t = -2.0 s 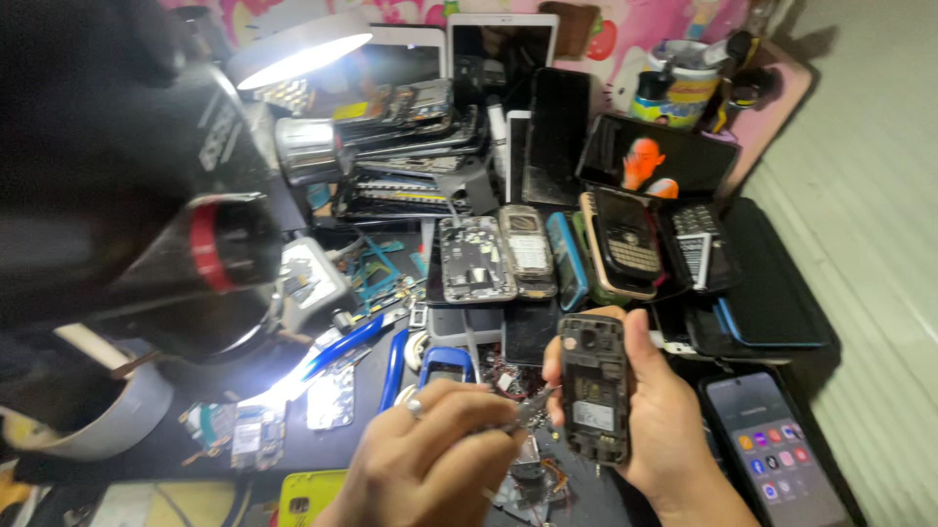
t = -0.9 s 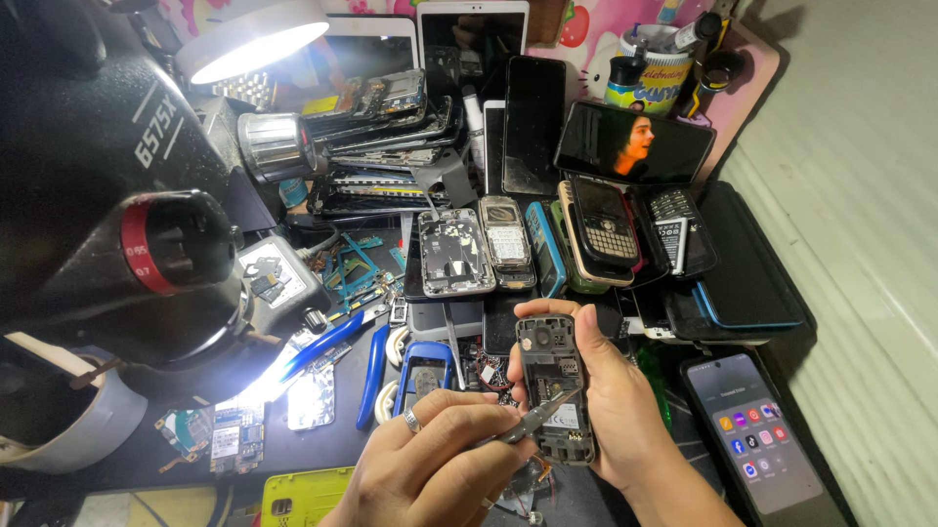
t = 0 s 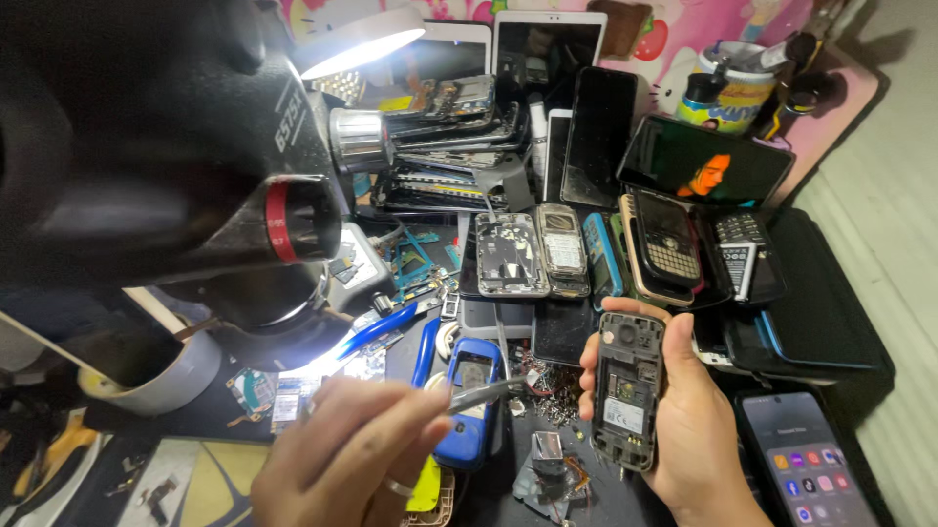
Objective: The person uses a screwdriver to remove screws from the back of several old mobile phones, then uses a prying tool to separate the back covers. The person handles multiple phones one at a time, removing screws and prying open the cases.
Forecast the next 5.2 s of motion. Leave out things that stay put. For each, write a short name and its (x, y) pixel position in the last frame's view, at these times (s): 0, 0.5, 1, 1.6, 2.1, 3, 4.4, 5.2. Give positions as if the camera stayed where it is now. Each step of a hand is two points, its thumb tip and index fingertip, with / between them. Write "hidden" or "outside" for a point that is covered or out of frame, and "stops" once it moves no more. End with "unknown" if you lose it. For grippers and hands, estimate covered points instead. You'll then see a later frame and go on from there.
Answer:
yellow and black keypad phone: (626, 389) (646, 383) (664, 374) (775, 342) (890, 348) (860, 346) (650, 383) (650, 383)
silver screwdriver with red cap: (462, 400) (384, 412) (400, 403) (407, 405) stops
yellow and black screwdriver: hidden hidden hidden (707, 470) (707, 470) (713, 463) (556, 383) (559, 389)
left hand: (449, 426)/(440, 398) (384, 432)/(369, 457) (402, 432)/(394, 431) (585, 514)/(570, 497) outside/(661, 520) outside (524, 398)/(515, 388) (538, 419)/(529, 402)
right hand: (689, 317)/(609, 310) (717, 312)/(633, 299) (744, 310)/(653, 295) (894, 303)/(795, 266) outside/(930, 271) outside/(902, 265) (717, 307)/(632, 299) (713, 307)/(631, 301)

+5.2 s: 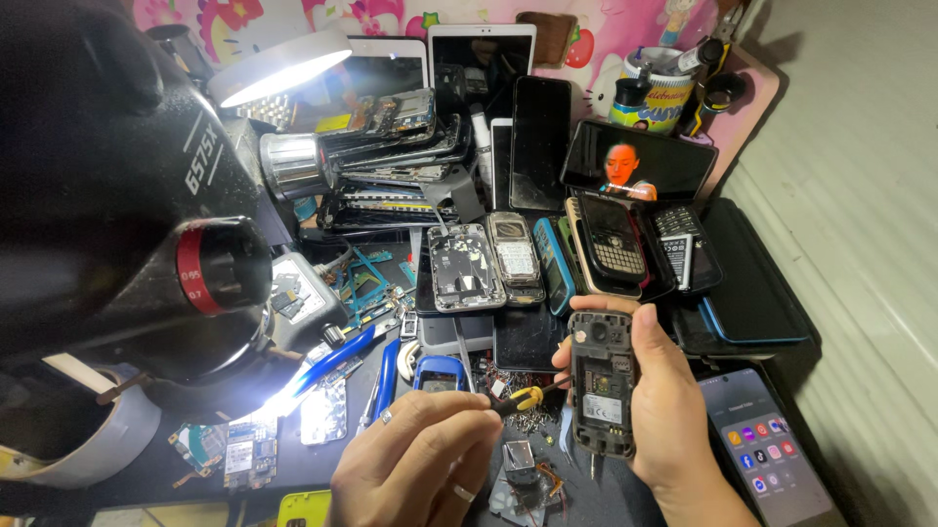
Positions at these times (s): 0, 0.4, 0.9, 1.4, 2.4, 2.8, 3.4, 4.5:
yellow and black keypad phone: (602, 384) (597, 394) (594, 397) (603, 392) (589, 400) stops
left hand: (497, 436)/(485, 420) (488, 462)/(508, 429) (491, 437)/(494, 423) (506, 442)/(510, 412) (494, 446)/(504, 403) (498, 436)/(512, 393) (491, 445)/(508, 407) (504, 438)/(512, 411)
right hand: (651, 305)/(579, 305) (635, 321)/(570, 318) (633, 327)/(565, 323) (638, 320)/(577, 312) (618, 320)/(556, 323) (616, 321)/(556, 325) (613, 321)/(553, 324) (621, 318)/(557, 321)

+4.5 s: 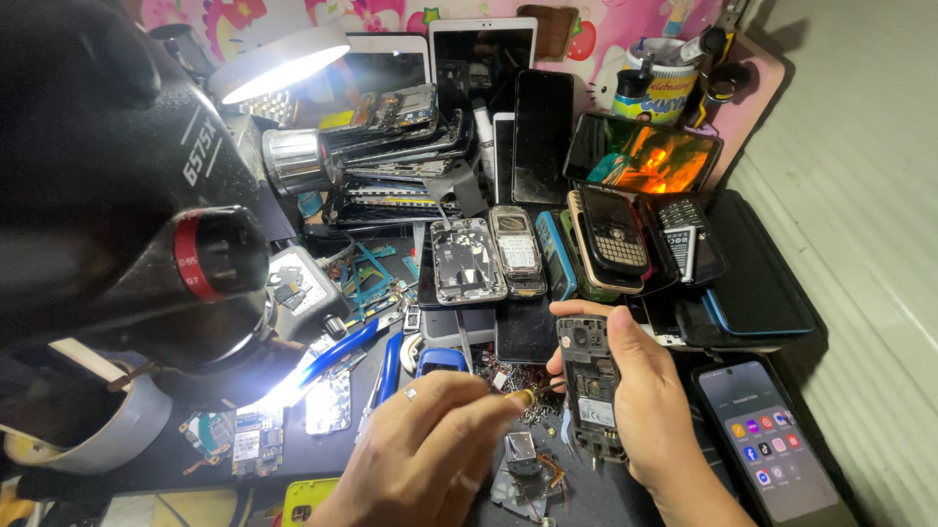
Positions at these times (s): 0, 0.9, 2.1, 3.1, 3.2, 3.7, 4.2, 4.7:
yellow and black keypad phone: (592, 388) (586, 393) (571, 394) (566, 403) stops
yellow and black screwdriver: (517, 400) (483, 389) (503, 407) (534, 426) (534, 425) (532, 429) (525, 420) (527, 419)
left hand: (505, 427)/(513, 400) (470, 399)/(466, 388) (493, 428)/(485, 410) (526, 457)/(517, 441) (528, 456)/(518, 440) (501, 475)/(519, 451) (506, 445)/(513, 403) (510, 456)/(508, 406)
right hand: (624, 309)/(560, 313) (625, 312)/(556, 317) (600, 316)/(541, 319) (592, 319)/(521, 323) (590, 320)/(521, 323) (591, 323)/(525, 325) (600, 321)/(533, 319) (600, 320)/(532, 322)

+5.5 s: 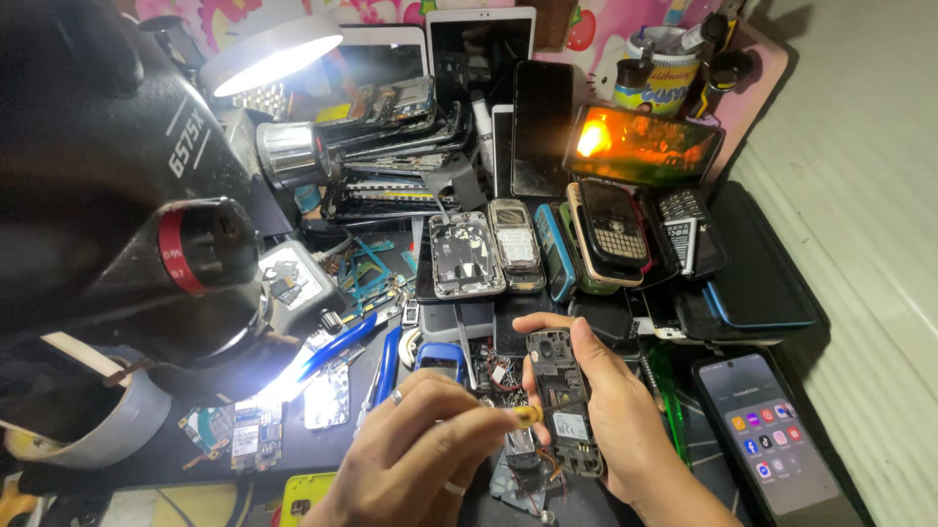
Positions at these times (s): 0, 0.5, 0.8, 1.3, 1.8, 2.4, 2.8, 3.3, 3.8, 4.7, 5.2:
yellow and black keypad phone: (564, 403) (563, 405) (569, 398) (564, 402) (565, 399) (564, 398) (576, 392) (562, 394) (581, 382) (598, 346) (596, 336)
yellow and black screwdriver: (523, 417) (513, 418) (526, 414) (513, 416) (516, 418) (507, 417) (476, 382) (493, 397) (485, 399) (485, 401) (502, 418)
left hand: (499, 439)/(501, 415) (505, 449)/(490, 428) (503, 436)/(505, 407) (497, 433)/(498, 403) (503, 444)/(497, 416) (493, 434)/(479, 405) (462, 396)/(461, 368) (488, 425)/(507, 400) (489, 434)/(483, 408) (489, 434)/(480, 415) (505, 443)/(496, 429)
right hand: (587, 317)/(522, 325) (584, 321)/(518, 329) (597, 318)/(532, 323) (592, 318)/(522, 323) (591, 316)/(526, 320) (591, 316)/(526, 320) (612, 302)/(538, 302) (592, 312)/(525, 315) (615, 301)/(545, 304) (654, 288)/(582, 286) (643, 292)/(571, 294)

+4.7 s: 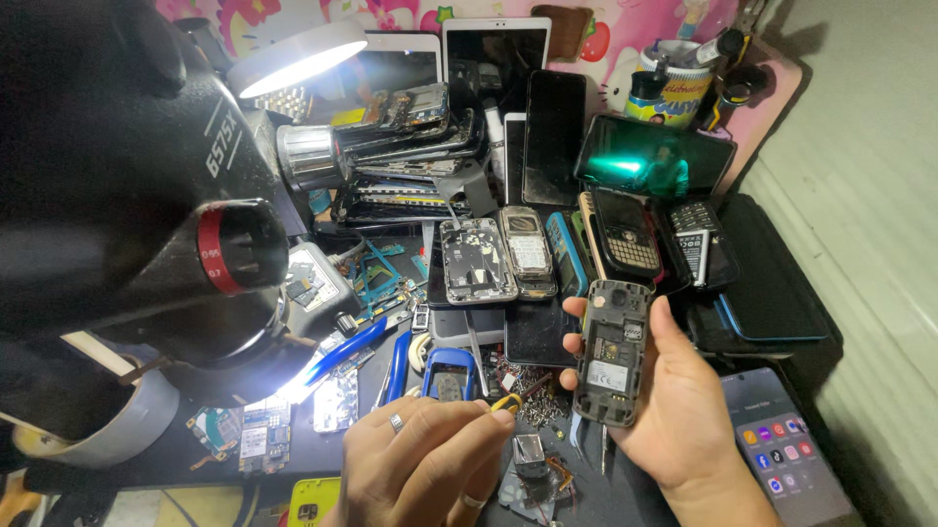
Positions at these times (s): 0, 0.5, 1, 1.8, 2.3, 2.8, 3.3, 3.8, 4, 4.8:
yellow and black keypad phone: (611, 353) (610, 343) (611, 345) (616, 343) (607, 350) (592, 358) (593, 364) (593, 367) (597, 367) (603, 373)
yellow and black screwdriver: (504, 405) (520, 422) (527, 426) (563, 448) (556, 434) (559, 441) (570, 450) (574, 454) (554, 448) (518, 425)
left hand: (507, 438)/(501, 419) (522, 448)/(515, 433) (523, 456)/(523, 437) (558, 486)/(562, 468) (557, 476)/(553, 456) (549, 480)/(552, 464) (556, 482)/(565, 476) (560, 484)/(567, 485) (547, 480)/(553, 469) (514, 459)/(514, 449)
right hand: (669, 297)/(596, 293) (658, 300)/(585, 301) (657, 301)/(591, 302) (666, 303)/(600, 299) (658, 305)/(590, 308) (642, 311)/(580, 292) (634, 314)/(575, 287) (634, 316)/(574, 288) (637, 315)/(576, 290) (643, 322)/(592, 321)

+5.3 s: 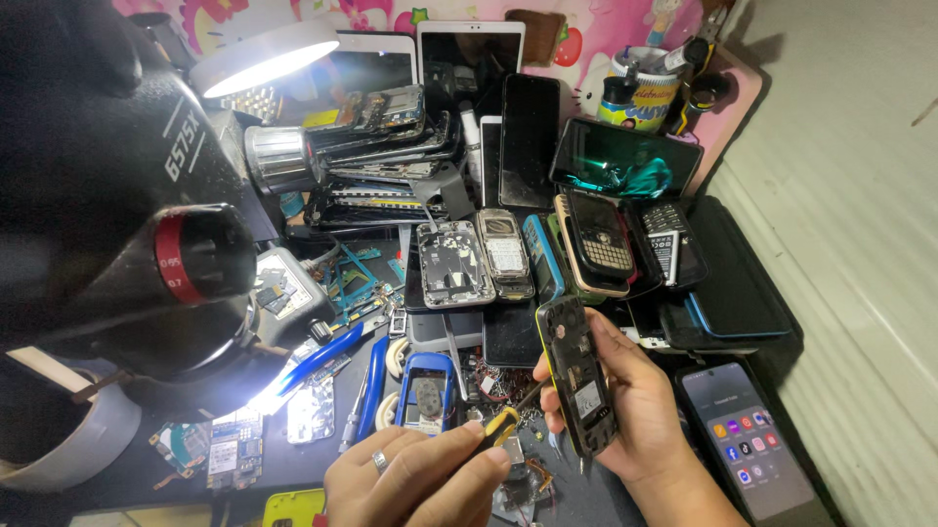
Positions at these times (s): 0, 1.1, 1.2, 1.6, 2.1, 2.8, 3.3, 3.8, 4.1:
yellow and black keypad phone: (577, 378) (590, 359) (594, 361) (571, 373) (568, 367) (575, 372) (588, 355) (570, 376) (568, 378)
flat metal prying tool: (454, 356) (454, 356) (454, 356) (454, 356) (453, 335) (410, 428) (524, 502) (509, 501) (495, 497)
left hand: (494, 459)/(494, 447) outside/(527, 524) outside/(524, 524) (453, 423)/(469, 375) (462, 395)/(471, 358) (459, 396)/(457, 381) (549, 497)/(539, 486) (559, 460)/(519, 466) (549, 455)/(515, 462)
right hand: (606, 320)/(563, 324) (599, 324)/(575, 289) (585, 330)/(572, 291) (583, 325)/(547, 328) (587, 310)/(510, 346) (608, 319)/(526, 347) (630, 324)/(607, 285) (631, 347)/(589, 296) (619, 359)/(591, 305)

